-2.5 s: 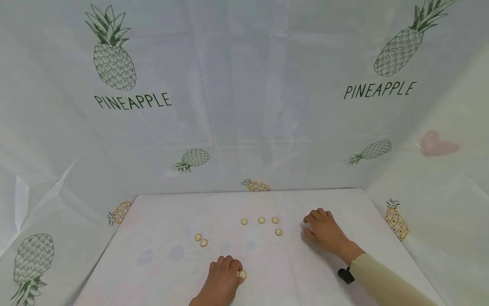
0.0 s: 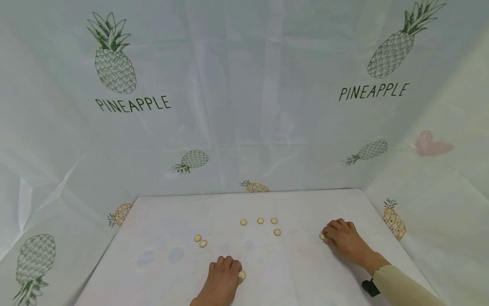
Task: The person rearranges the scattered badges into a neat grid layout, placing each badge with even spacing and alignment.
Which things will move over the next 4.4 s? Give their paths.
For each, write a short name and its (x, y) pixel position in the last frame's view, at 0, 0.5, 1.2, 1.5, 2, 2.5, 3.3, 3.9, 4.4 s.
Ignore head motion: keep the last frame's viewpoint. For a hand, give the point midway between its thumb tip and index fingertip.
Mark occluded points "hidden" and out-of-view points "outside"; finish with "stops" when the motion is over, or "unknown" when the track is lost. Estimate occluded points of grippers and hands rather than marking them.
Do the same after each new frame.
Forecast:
round cream badge: (323, 236) (322, 236) (297, 230) (279, 230) (265, 232) stops
right hand: (328, 241) (327, 240) (302, 235) (284, 234) (269, 234) (266, 236) (265, 236) (266, 236) (269, 233)

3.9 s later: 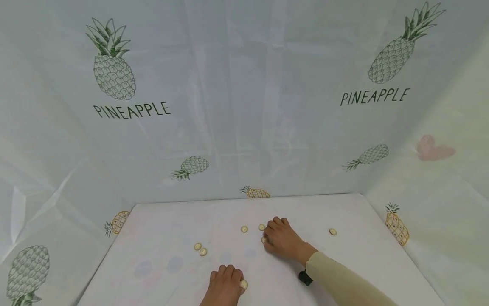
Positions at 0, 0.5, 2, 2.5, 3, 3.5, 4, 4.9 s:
round cream badge: (333, 231) (333, 231) hidden (333, 230) (332, 231) (331, 233) (310, 232) (260, 238)
right hand: (268, 243) (271, 240) (338, 232) (338, 234) (338, 235) (336, 236) (317, 236) (265, 240)

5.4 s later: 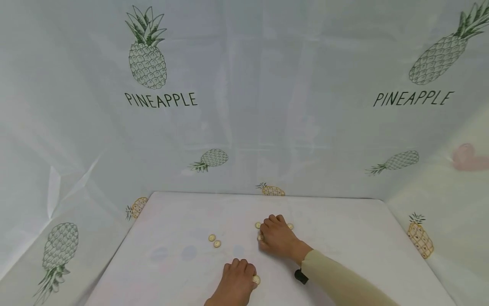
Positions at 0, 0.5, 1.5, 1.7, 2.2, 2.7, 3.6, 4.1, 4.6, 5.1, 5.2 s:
right hand: (265, 240) (265, 241) (263, 240) (263, 240) (263, 237) (262, 236) (217, 246) (221, 244) stops

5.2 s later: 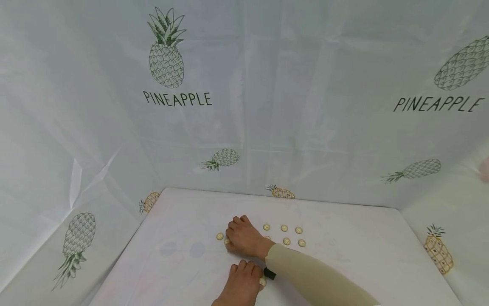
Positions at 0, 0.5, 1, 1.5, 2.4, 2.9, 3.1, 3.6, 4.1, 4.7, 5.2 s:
round cream badge: (227, 241) (236, 236) (262, 235) (297, 242) (307, 255) (306, 257) (306, 257) (305, 257) (305, 256) hidden hidden
right hand: (229, 244) (241, 238) (266, 238) (301, 246) (311, 260) (310, 261) (310, 261) (310, 261) (309, 259) (294, 241) (257, 224)

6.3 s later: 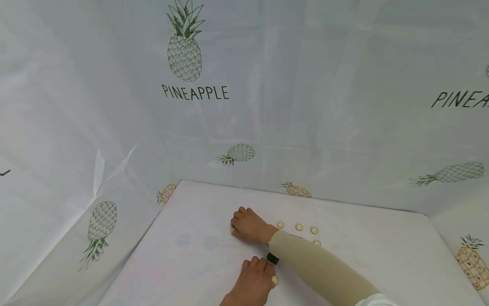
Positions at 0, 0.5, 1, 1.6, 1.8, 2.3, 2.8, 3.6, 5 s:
round cream badge: (232, 229) (238, 231) (237, 229) (246, 227) (253, 228) (287, 234) (319, 249) (307, 258) (305, 258)
right hand: (233, 233) (239, 233) (240, 233) (250, 230) (257, 231) (291, 239) (323, 255) (309, 262) (308, 263)

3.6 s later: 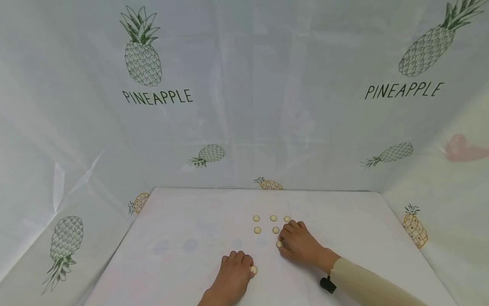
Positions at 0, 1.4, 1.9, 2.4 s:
round cream badge: (254, 269) (255, 269) (256, 270) (256, 249)
left hand: (253, 278) (254, 278) (254, 276) (254, 252)

